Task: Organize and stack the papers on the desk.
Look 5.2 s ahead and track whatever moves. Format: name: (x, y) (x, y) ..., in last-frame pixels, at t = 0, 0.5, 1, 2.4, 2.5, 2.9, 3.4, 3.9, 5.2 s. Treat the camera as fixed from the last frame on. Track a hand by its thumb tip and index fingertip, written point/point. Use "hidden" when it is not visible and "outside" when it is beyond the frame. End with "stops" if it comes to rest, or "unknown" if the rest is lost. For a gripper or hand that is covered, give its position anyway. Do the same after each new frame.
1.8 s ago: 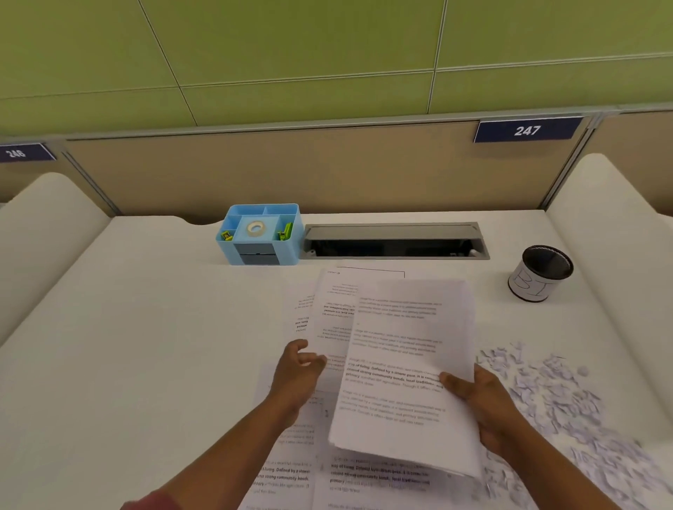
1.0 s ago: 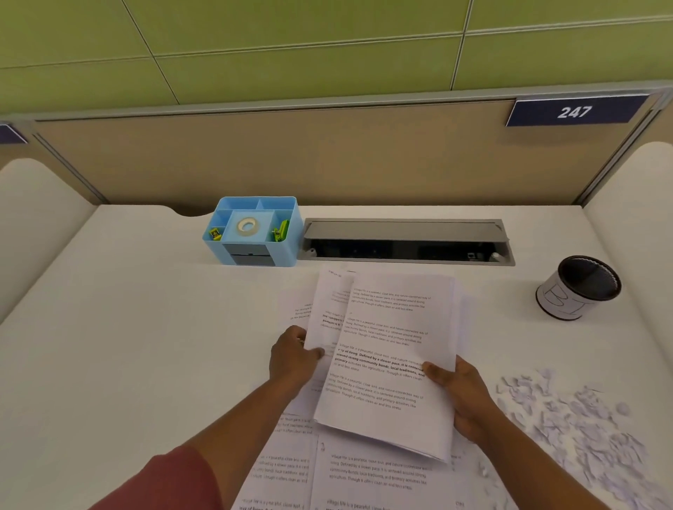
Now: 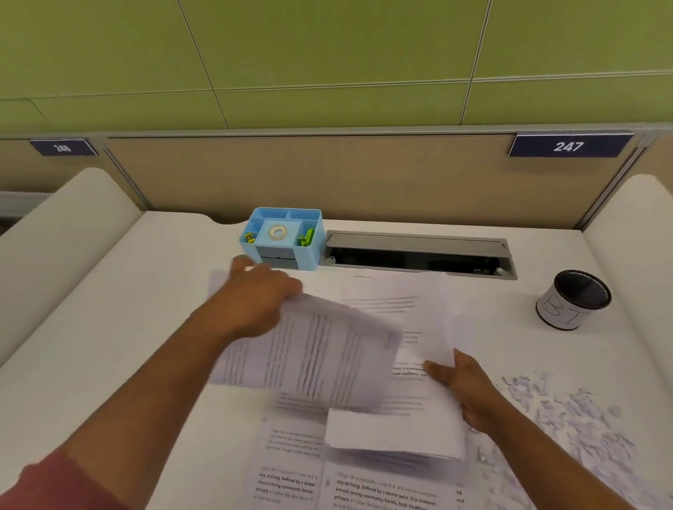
stack of printed papers: (408, 368) (390, 412) (378, 416) (365, 396) (348, 379) (325, 357) (270, 356) (227, 350) (233, 354)
printed sheet marked E-mail: (305, 345) (369, 417) (376, 415) hidden hidden hidden hidden hidden hidden
left hand: (270, 294)/(295, 300) (395, 370)/(414, 366) (330, 375)/(308, 361) (297, 369)/(307, 366) (283, 364)/(292, 362) (265, 366)/(267, 354) (195, 373)/(194, 352) (163, 360)/(167, 340) (179, 356)/(177, 343)
right hand: (423, 366)/(421, 352) (400, 395)/(389, 393) (417, 405)/(410, 390) (475, 389)/(416, 382) (455, 407)/(402, 384) (365, 413)/(371, 380) (338, 384)/(328, 366) (283, 378)/(272, 358) (282, 382)/(280, 365)

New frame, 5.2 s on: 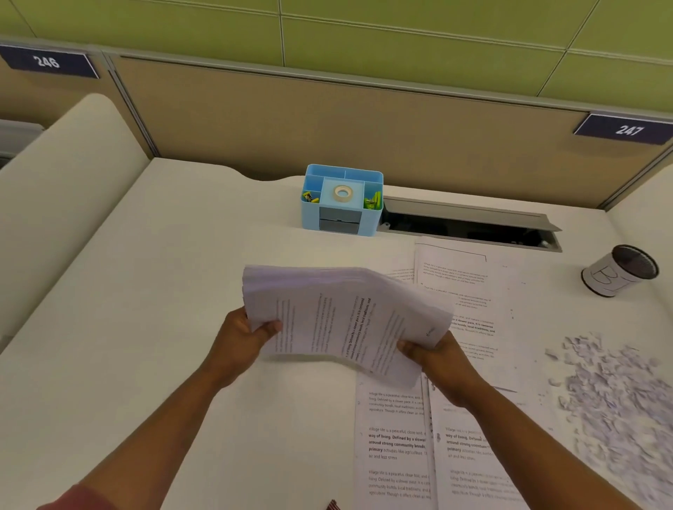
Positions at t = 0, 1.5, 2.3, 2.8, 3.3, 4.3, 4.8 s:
stack of printed papers: (345, 319) (511, 354) (504, 369) (486, 374) (488, 374) (539, 386) (497, 383)
printed text sheet: (394, 436) (394, 436) (394, 436) (395, 433) (387, 431) (482, 374) (496, 383)
left hand: (279, 322)/(279, 308) (454, 359)/(449, 339) (426, 371)/(404, 359) (410, 414)/(362, 389) (378, 395)/(368, 390) (447, 333)/(443, 333) (455, 341)/(418, 317)
right hand: (401, 346)/(398, 329) (590, 372)/(561, 358) (539, 383)/(529, 366) (517, 387)/(513, 373) (520, 390)/(512, 374) (536, 392)/(521, 375) (549, 386)/(529, 372)

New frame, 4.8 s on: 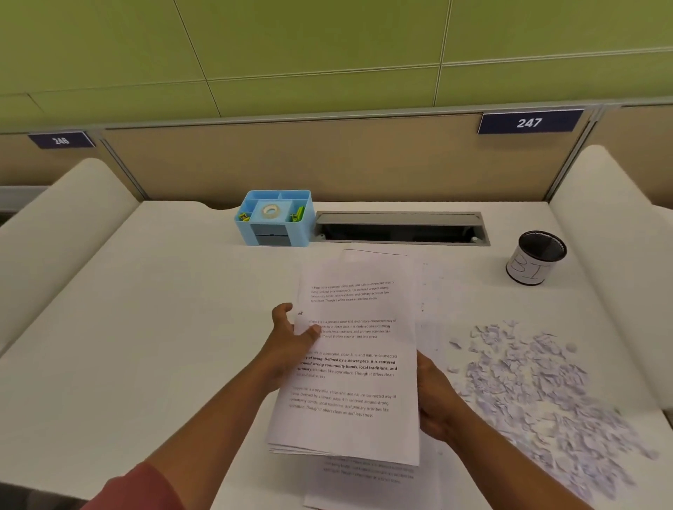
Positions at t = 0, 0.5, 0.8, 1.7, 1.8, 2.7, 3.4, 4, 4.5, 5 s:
stack of printed papers: (350, 360) (355, 360) (350, 333) (301, 308) (284, 311) (232, 313) (234, 322) (257, 322) (327, 304) (342, 308)
left hand: (318, 324)/(295, 306) (321, 332)/(326, 326) (310, 321)/(312, 314) (234, 332)/(230, 307) (224, 326)/(219, 302) (179, 329)/(180, 312) (186, 333)/(192, 319) (188, 307)/(206, 319) (294, 324)/(297, 316) (313, 321)/(311, 301)
right hand: (386, 358)/(375, 347) (396, 347)/(380, 340) (445, 331)/(395, 331) (358, 340)/(354, 313) (341, 338)/(334, 313) (285, 338)/(276, 313) (277, 346)/(276, 321) (300, 347)/(306, 328) (350, 355)/(359, 334) (403, 343)/(398, 329)

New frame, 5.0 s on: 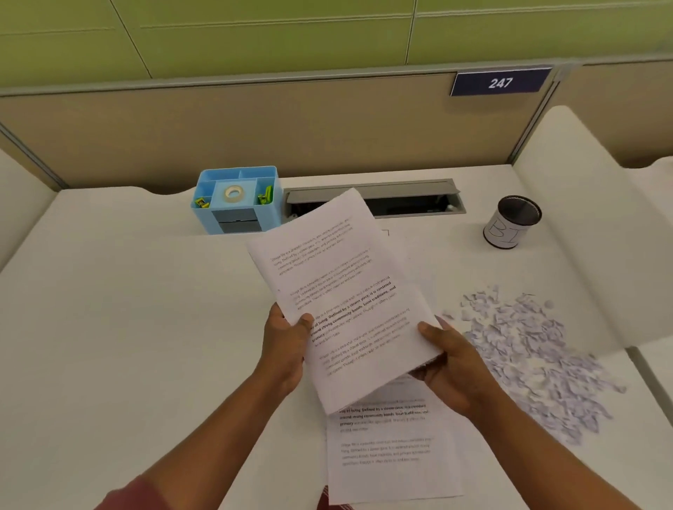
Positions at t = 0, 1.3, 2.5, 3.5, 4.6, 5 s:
stack of printed papers: (342, 300) (390, 311) (390, 301) (387, 303) (388, 301) (401, 307)
printed sheets with a line border: (391, 237) (391, 237) (332, 273) (330, 270) (290, 234) (355, 294)
left hand: (310, 317)/(304, 295) (315, 317)/(303, 303) (324, 290)/(326, 289) (325, 281)/(325, 288) (244, 229)/(251, 228) (308, 285)/(318, 285)
right hand: (415, 330)/(404, 314) (415, 319)/(413, 305) (413, 310)/(407, 298) (411, 311)/(406, 301) (412, 312)/(408, 300) (404, 304)/(397, 293)

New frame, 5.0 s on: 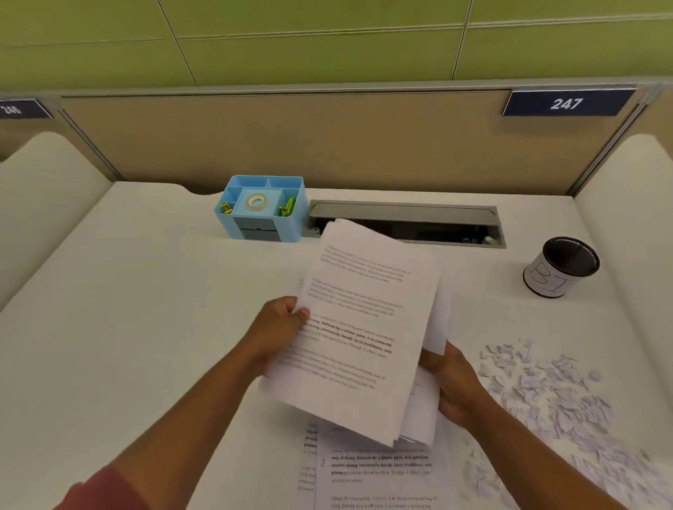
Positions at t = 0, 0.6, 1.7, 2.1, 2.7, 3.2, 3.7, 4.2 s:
stack of printed papers: (405, 352) (371, 345) (310, 339) (250, 309) (222, 320) (210, 333) (210, 339) (210, 343)
left hand: (308, 311)/(318, 313) (336, 331)/(326, 313) (282, 359)/(275, 332) (216, 345)/(210, 313) (160, 340)/(153, 323) (140, 350)/(148, 319) (141, 343)/(147, 326) (148, 349)/(152, 331)
right hand: (408, 351)/(404, 335) (413, 345)/(396, 332) (378, 384)/(358, 361) (304, 366)/(308, 334) (280, 349)/(273, 333) (264, 375)/(259, 341) (273, 374)/(259, 345) (265, 378)/(259, 345)

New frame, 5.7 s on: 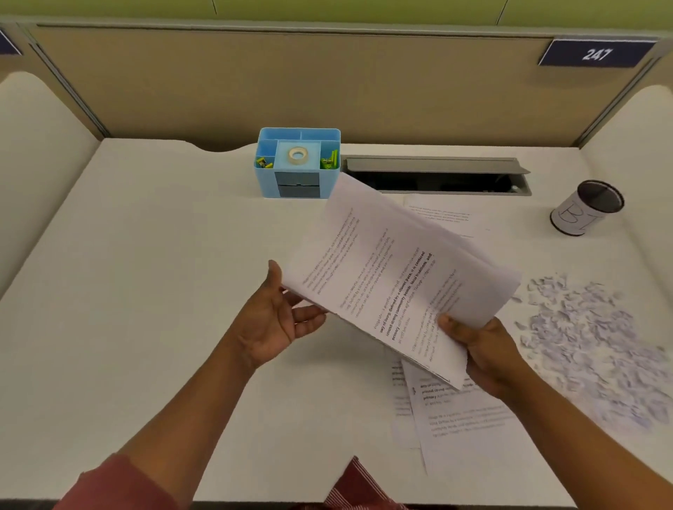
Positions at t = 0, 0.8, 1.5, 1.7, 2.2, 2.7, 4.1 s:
stack of printed papers: (400, 279) (469, 276) (500, 307) (492, 320) (496, 324) (487, 335) (498, 311)
printed text sheet: (457, 410) (457, 410) (456, 396) (444, 411) (430, 372) (418, 363) (433, 335)
sheet with dark letterhead stripe: hidden hidden hidden hidden (500, 455) (500, 455) (482, 432)
left hand: (294, 270)/(318, 272) (424, 293)/(417, 269) (413, 336)/(390, 318) (419, 349)/(392, 333) (400, 332)/(405, 340) (405, 332)/(402, 328) (394, 288)/(387, 282)
right hand: (442, 322)/(443, 301) (555, 306)/(537, 291) (530, 314)/(520, 298) (520, 326)/(509, 310) (527, 335)/(519, 316) (516, 343)/(509, 326) (530, 320)/(526, 302)

